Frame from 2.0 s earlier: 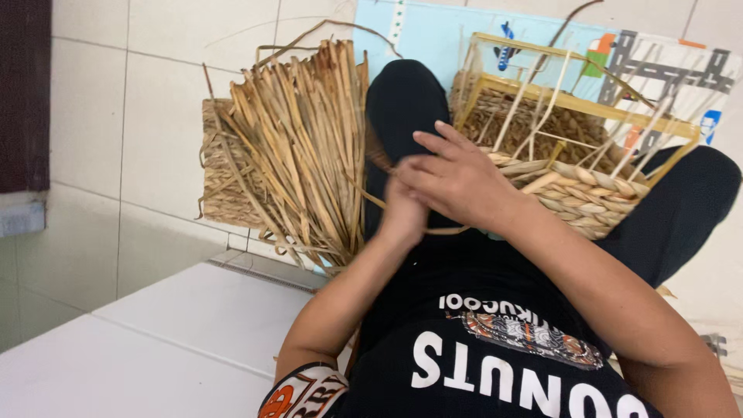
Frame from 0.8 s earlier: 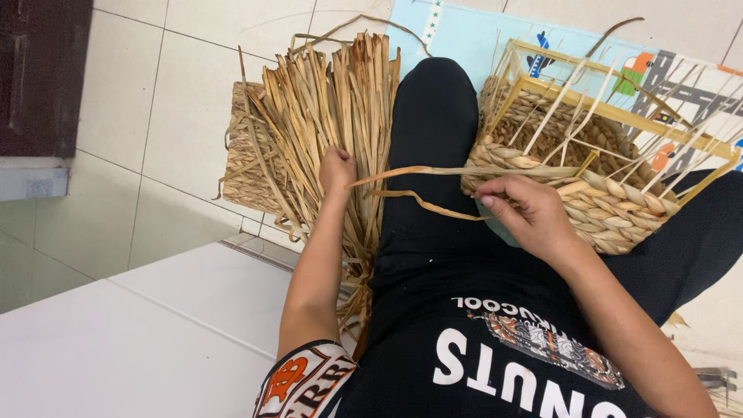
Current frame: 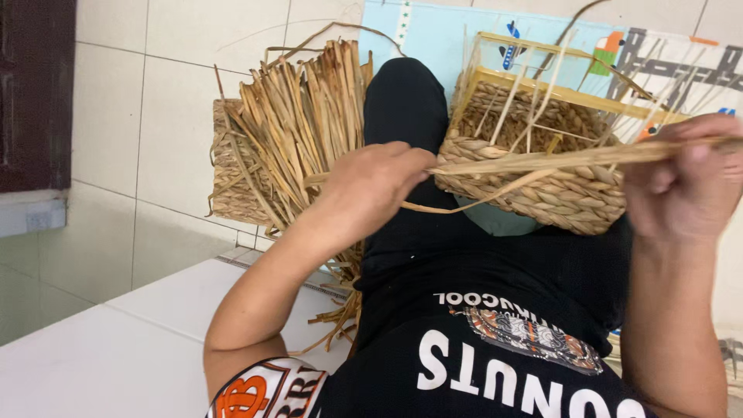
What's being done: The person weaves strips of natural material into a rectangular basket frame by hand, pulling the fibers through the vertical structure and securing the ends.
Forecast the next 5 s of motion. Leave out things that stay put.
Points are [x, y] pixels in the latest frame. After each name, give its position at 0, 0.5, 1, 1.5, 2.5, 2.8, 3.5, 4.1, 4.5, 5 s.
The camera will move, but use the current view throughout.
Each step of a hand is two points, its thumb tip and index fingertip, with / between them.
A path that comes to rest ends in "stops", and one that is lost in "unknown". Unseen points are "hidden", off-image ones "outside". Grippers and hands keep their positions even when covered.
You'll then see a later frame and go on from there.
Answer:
rectangular woven basket with yellow frame: [543, 145] [543, 145] [567, 146] [555, 144] [554, 144] [552, 146] [559, 151] stops
long tan dried fiber strip: [546, 163] [443, 143] [422, 177] [416, 181] [429, 204] [418, 202] [408, 185] [413, 180] [413, 178] [390, 187]
left hand: [427, 178]/[434, 164] [452, 181]/[456, 119] [545, 158]/[549, 148] [533, 155]/[527, 152] [536, 149]/[532, 152] [532, 159]/[536, 156] [475, 178]/[481, 166] [519, 184]/[524, 171] [535, 192]/[541, 184] [514, 152]/[520, 149]
right hand: [683, 153]/[680, 161] [597, 158]/[598, 145] [533, 195]/[535, 174] [552, 172]/[550, 161] [546, 167]/[548, 163] [549, 164]/[555, 158] [554, 173]/[554, 164] [550, 166]/[557, 163] stops

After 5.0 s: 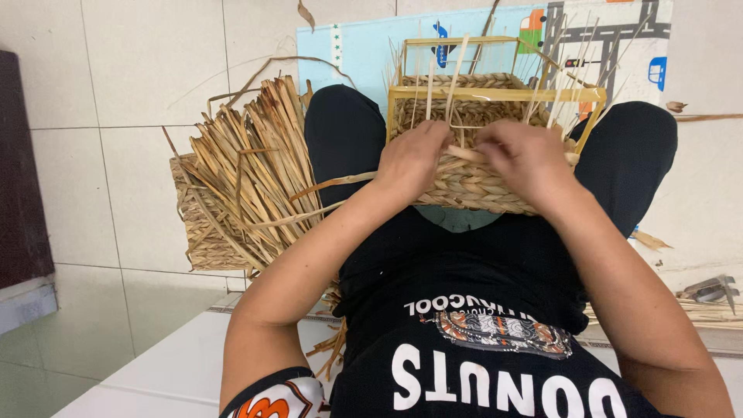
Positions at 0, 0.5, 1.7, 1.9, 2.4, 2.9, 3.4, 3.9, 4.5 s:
long tan dried fiber strip: [331, 208] [339, 219] [404, 236] [375, 269] [324, 153] [390, 67] [372, 105] [334, 126] [339, 133]
left hand: [439, 145]/[443, 142] [454, 179]/[461, 163] [439, 155]/[443, 151] [451, 191]/[440, 162] [419, 148]/[420, 144] [446, 139]/[452, 116] [460, 174]/[463, 166] [415, 155]/[420, 147] [418, 146]/[434, 142]
right hand: [478, 150]/[482, 143] [465, 155]/[471, 148] [465, 151]/[462, 144] [471, 142]/[467, 136] [459, 149]/[471, 137] [462, 154]/[465, 151] [451, 147]/[457, 140] [458, 144]/[453, 138] [458, 143]/[463, 137]

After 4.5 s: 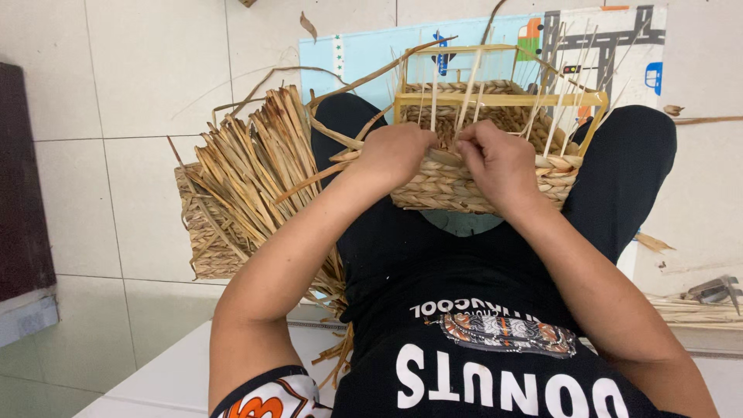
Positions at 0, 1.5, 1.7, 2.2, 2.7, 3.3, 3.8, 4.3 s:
long tan dried fiber strip: [339, 137] [342, 215] [413, 195] [335, 172] [328, 155] [356, 156] [365, 125] [328, 125]
left hand: [417, 149]/[432, 145] [435, 175]/[434, 166] [414, 163]/[416, 153] [402, 166]/[403, 157] [389, 160]/[392, 152] [313, 165]/[299, 150] [423, 148]/[418, 151] [395, 161]/[391, 137]
right hand: [455, 146]/[459, 140] [431, 157]/[438, 158] [438, 164]/[431, 154] [438, 145]/[433, 138] [417, 165]/[423, 145] [422, 156]/[429, 155] [431, 150]/[436, 144] [417, 156]/[418, 155]

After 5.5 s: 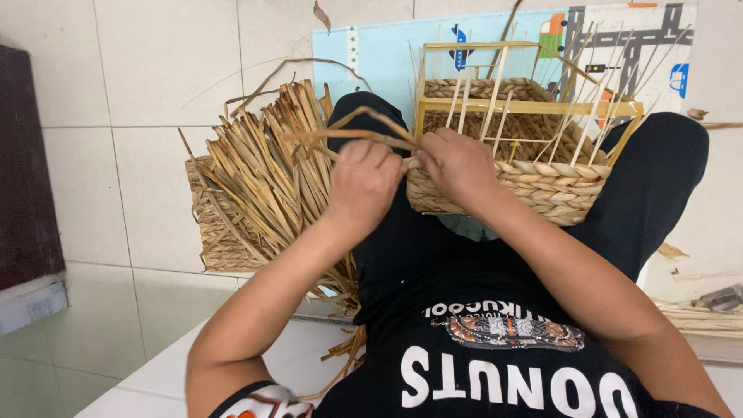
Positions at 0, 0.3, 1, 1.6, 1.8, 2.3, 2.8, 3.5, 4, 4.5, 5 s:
long tan dried fiber strip: [329, 154] [337, 159] [391, 166] [381, 163] [370, 167] [354, 164] [403, 72] [385, 99] [448, 154] [510, 207] [458, 173]
left hand: [406, 165]/[397, 161] [418, 132]/[413, 122] [398, 141]/[390, 117] [367, 140]/[361, 144] [312, 131]/[326, 132] [405, 170]/[406, 171] [416, 144]/[422, 148] [409, 146]/[408, 137] [409, 157]/[412, 143] [434, 153]/[435, 143] [429, 156]/[431, 142]
right hand: [418, 156]/[427, 154] [425, 149]/[430, 145] [420, 158]/[416, 151] [419, 157]/[415, 147] [421, 155]/[415, 144] [435, 167]/[432, 161] [437, 182]/[423, 170] [427, 162]/[429, 157] [422, 177]/[427, 171] [584, 240]/[546, 203] [464, 183]/[459, 157]

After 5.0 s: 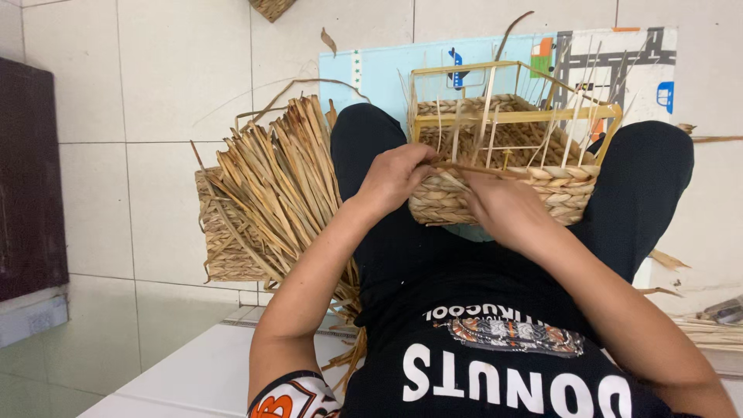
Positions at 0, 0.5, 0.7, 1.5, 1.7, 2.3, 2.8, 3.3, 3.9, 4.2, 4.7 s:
long tan dried fiber strip: [459, 186] [604, 284] [471, 205] [488, 211] [462, 195] [538, 116] [593, 235] [623, 239] [619, 235] [619, 235] [612, 228]
left hand: [431, 170]/[433, 157] [430, 162]/[432, 152] [437, 160]/[433, 159] [441, 160]/[449, 149] [448, 168]/[457, 160] [447, 170]/[443, 165] [453, 168]/[457, 165] [459, 169]/[465, 161] [468, 166]/[466, 171] [465, 172]/[464, 167] [468, 162]/[472, 160]
right hand: [465, 196]/[460, 171] [440, 199]/[433, 165] [486, 183]/[509, 135] [500, 188]/[505, 178] [472, 219]/[486, 201] [464, 163]/[461, 164] [502, 177]/[504, 166] [518, 178]/[518, 168] [495, 174]/[497, 169] [483, 174]/[486, 166] [471, 204]/[471, 170]

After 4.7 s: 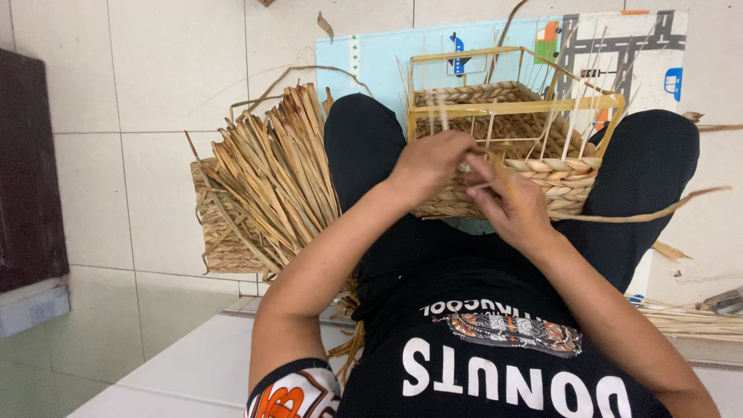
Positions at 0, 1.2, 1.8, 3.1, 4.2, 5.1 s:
rectangular woven basket with yellow frame: [509, 139] [488, 136] [488, 136] [489, 139] [495, 137] [509, 142]
long tan dried fiber strip: [615, 218] [630, 208] [618, 213] [622, 216] [601, 214] [646, 225]
wide golden dried fiber strip: hidden hidden [283, 156] [279, 84] [570, 190] [629, 197]
left hand: [468, 151]/[472, 150] [297, 185]/[293, 184] [302, 182]/[297, 184] [312, 120]/[297, 114] [453, 169]/[453, 163] [465, 157]/[462, 156]
right hand: [472, 194]/[472, 160] [537, 157]/[554, 150] [513, 168]/[526, 163] [514, 165]/[520, 164] [603, 171]/[621, 141] [506, 173]/[516, 167]

